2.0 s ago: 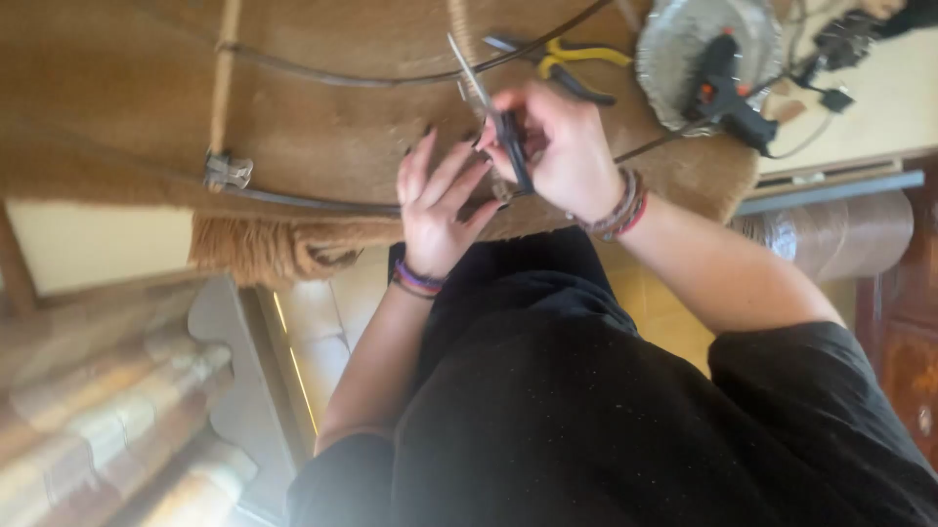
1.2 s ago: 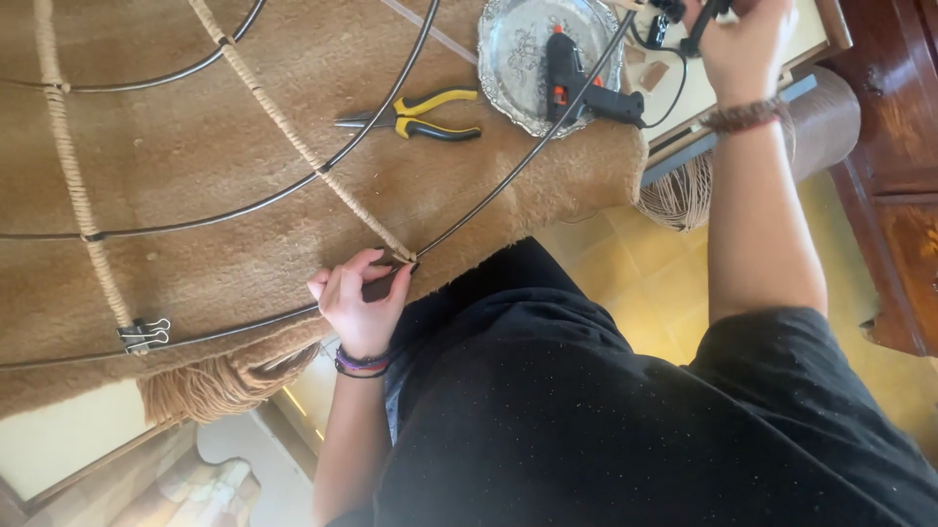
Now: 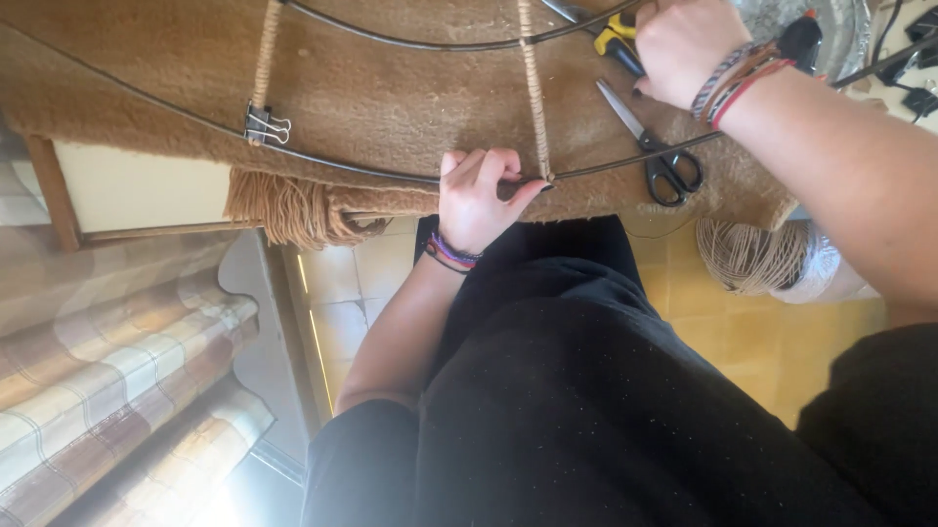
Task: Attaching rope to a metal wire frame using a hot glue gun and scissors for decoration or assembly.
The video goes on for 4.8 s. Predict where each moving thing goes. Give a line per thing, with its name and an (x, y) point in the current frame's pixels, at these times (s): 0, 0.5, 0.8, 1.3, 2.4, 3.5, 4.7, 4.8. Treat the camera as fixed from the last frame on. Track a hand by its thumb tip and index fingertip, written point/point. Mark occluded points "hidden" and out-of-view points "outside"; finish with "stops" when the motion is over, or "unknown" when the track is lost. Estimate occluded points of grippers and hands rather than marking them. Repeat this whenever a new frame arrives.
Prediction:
yellow and black pliers: (613, 32) (637, 120) (630, 139) (608, 153) (606, 156) (615, 141) (638, 92) (638, 92)
black hot glue gun: (799, 44) (799, 44) (799, 44) (799, 44) (799, 44) (799, 44) (793, 78) (836, 63)
left hand: (546, 178)/(512, 174) (544, 175)/(531, 162) (544, 171)/(535, 167) (544, 170)/(537, 169) (545, 170)/(538, 166) (549, 172)/(528, 152) (549, 174)/(529, 184) (548, 173)/(527, 185)
right hand: (631, 85)/(662, 26) (689, 102)/(679, 82) (694, 112)/(672, 105) (647, 124)/(651, 131) (645, 133)/(646, 132) (657, 120)/(649, 98) (819, 138)/(843, 91) (851, 125)/(870, 80)

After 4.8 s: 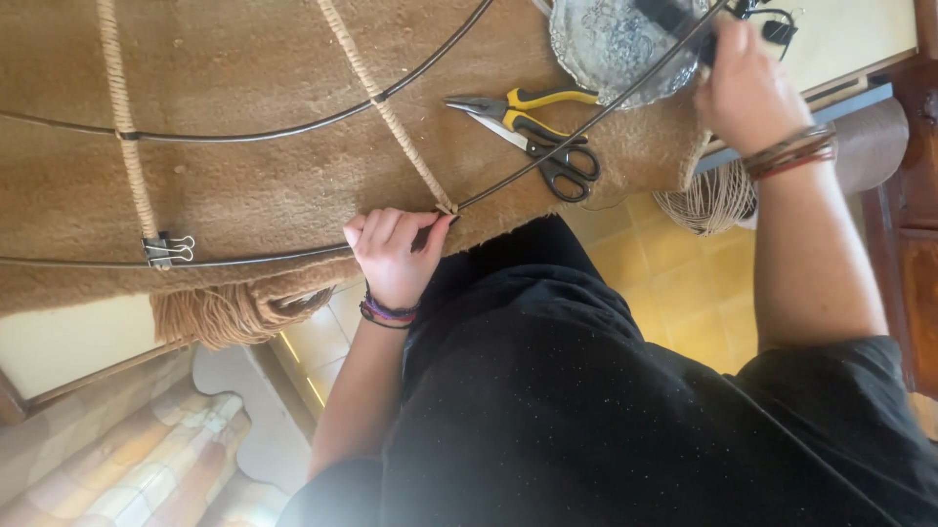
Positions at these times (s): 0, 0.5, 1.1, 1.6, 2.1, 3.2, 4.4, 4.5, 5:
black hot glue gun: (686, 25) (705, 55) (743, 115) (491, 116) (496, 151) (499, 156) (507, 153) stops
left hand: (451, 209)/(434, 226) (450, 209)/(433, 226) (443, 218)/(420, 209) (422, 209)/(432, 211) (424, 212)/(438, 233) (426, 229)/(441, 232) (433, 213)/(424, 249) stops
right hand: (716, 79)/(718, 34) (723, 86)/(753, 81) (772, 157)/(756, 179) (535, 144)/(514, 114) (521, 164)/(520, 132) (521, 171)/(532, 141) (535, 166)/(537, 138) stops

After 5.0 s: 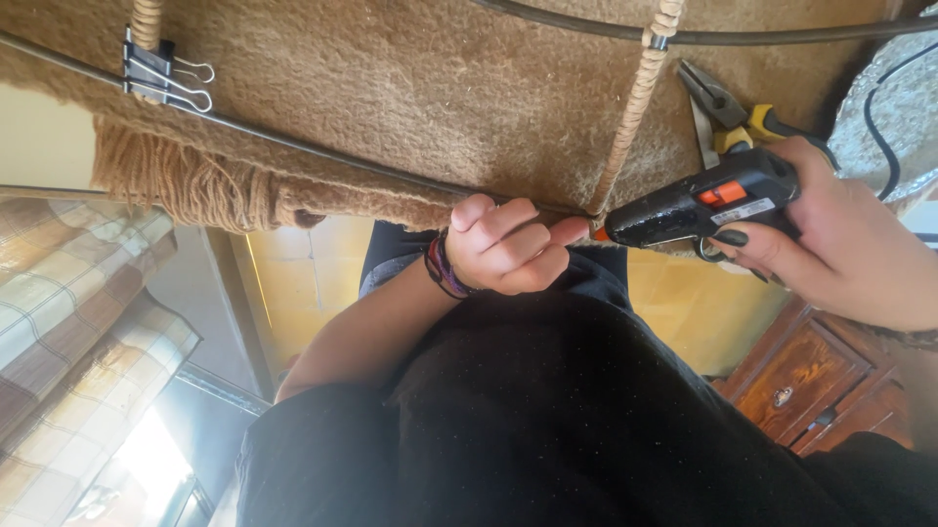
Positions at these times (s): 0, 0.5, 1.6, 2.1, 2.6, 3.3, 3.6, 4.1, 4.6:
black hot glue gun: (711, 199) (864, 233) (920, 169) outside stops
black binder clip: outside outside outside outside (812, 285) hidden hidden hidden hidden
left hand: (576, 213)/(548, 255) (594, 225)/(558, 233) (586, 212)/(578, 163) (577, 213)/(570, 166) (595, 215)/(588, 170) (620, 224)/(589, 216) (623, 228)/(593, 211) (629, 241)/(607, 189) (612, 189)/(614, 181)
right hand: (733, 236)/(741, 171) (854, 271)/(850, 297) (893, 229)/outside outside (869, 281)/(840, 286) (663, 228)/(618, 227) (661, 228)/(620, 223) (670, 224)/(622, 219) (674, 219)/(615, 218)

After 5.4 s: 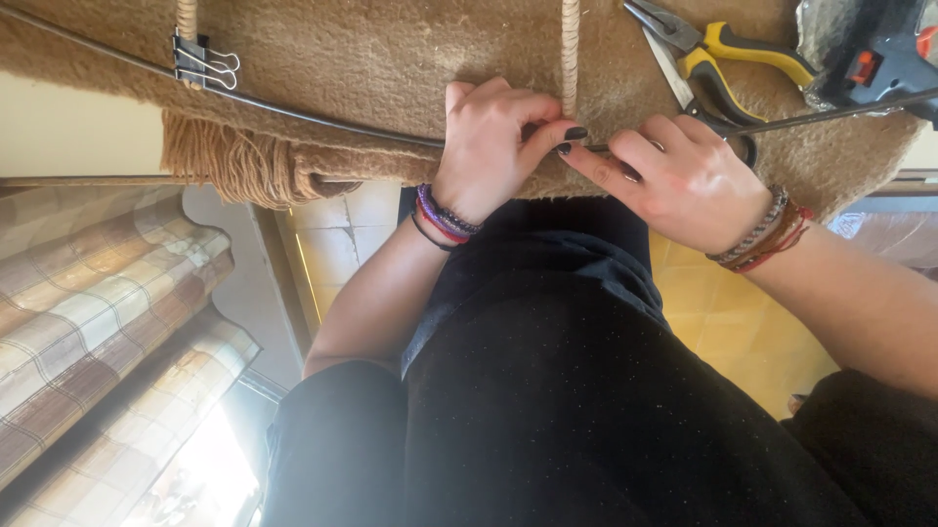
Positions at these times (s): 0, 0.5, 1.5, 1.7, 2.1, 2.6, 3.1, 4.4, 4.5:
black binder clip: hidden hidden (704, 181) (691, 187) (684, 189) hidden hidden hidden hidden
left hand: (579, 122)/(562, 136) (579, 124)/(557, 138) (578, 123)/(554, 139) (577, 122)/(553, 139) (576, 123)/(554, 139) (577, 123)/(559, 133) (577, 120)/(561, 130) (499, 182)/(518, 150) (496, 192)/(522, 173)
right hand: (603, 151)/(566, 149) (617, 153)/(568, 157) (678, 161)/(672, 172) (661, 164)/(652, 171) (643, 162)/(627, 161) (572, 156)/(602, 139) (573, 139)/(613, 150) stops

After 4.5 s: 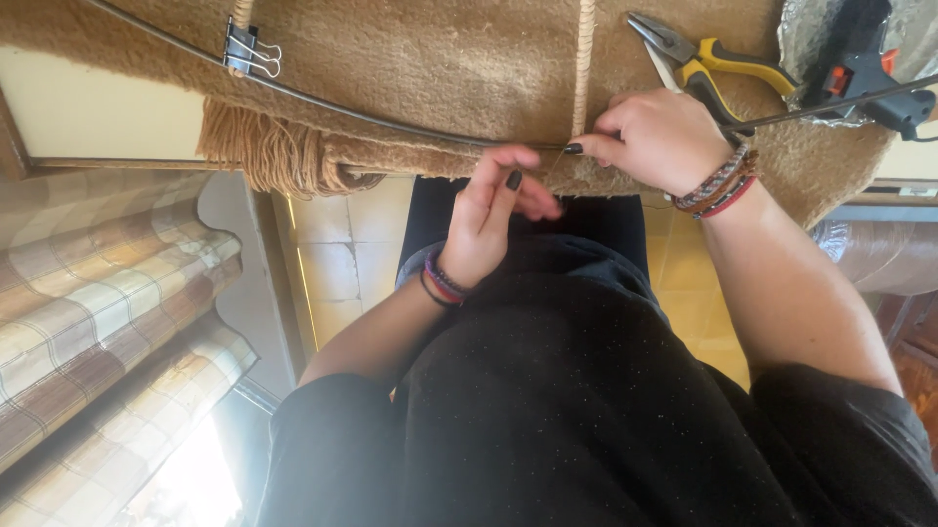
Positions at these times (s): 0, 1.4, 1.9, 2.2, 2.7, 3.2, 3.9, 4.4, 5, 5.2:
black binder clip: hidden (631, 75) (621, 89) (624, 93) (605, 106) (593, 117) (581, 120) stops
left hand: (509, 179)/(534, 162) (560, 168)/(571, 176) (543, 156)/(558, 145) (544, 168)/(560, 152) (550, 173)/(562, 157) (552, 175)/(564, 153) (551, 172)/(564, 150) (554, 177)/(564, 150) (547, 181)/(559, 153) (539, 179)/(552, 152)
right hand: (577, 142)/(611, 160) (655, 90)/(625, 38) (644, 89)/(608, 66) (661, 100)/(604, 84) (639, 118)/(620, 90) (620, 124)/(612, 104) (601, 127)/(602, 108) (610, 131)/(594, 98) (646, 103)/(624, 98) (662, 71)/(654, 76)

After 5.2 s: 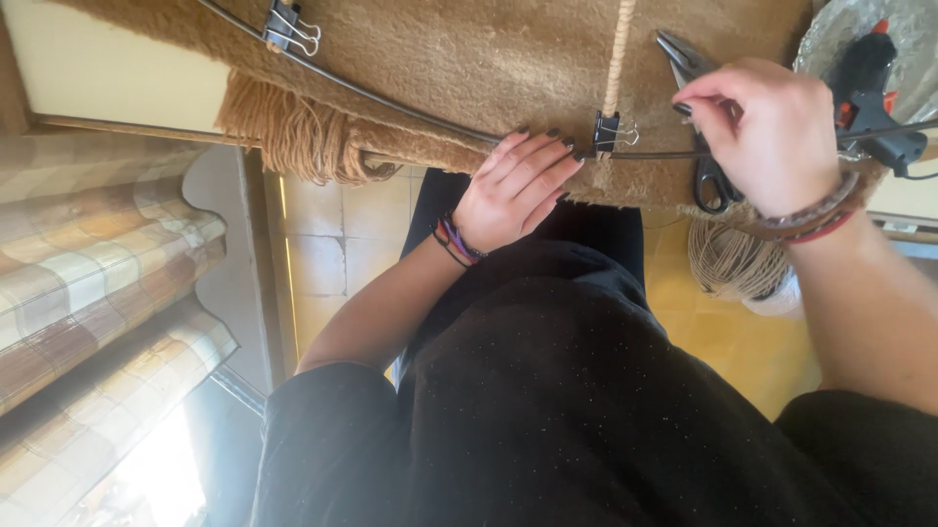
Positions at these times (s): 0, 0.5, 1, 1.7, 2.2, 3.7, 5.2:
black binder clip: (287, 28) (287, 28) (287, 28) (287, 28) (287, 28) (282, 27) (895, 215)
left hand: (561, 188)/(578, 163) (554, 187)/(551, 181) (443, 165)/(466, 168) (410, 149)/(409, 122) (425, 149)/(405, 105) (262, 133)/(204, 87) (683, 184)/(675, 222)
right hand: (687, 96)/(678, 100) (637, 158)/(631, 161) (577, 146)/(566, 141) (501, 130)/(497, 108) (471, 114)/(484, 86) (320, 36)/(319, 34) (850, 226)/(895, 219)

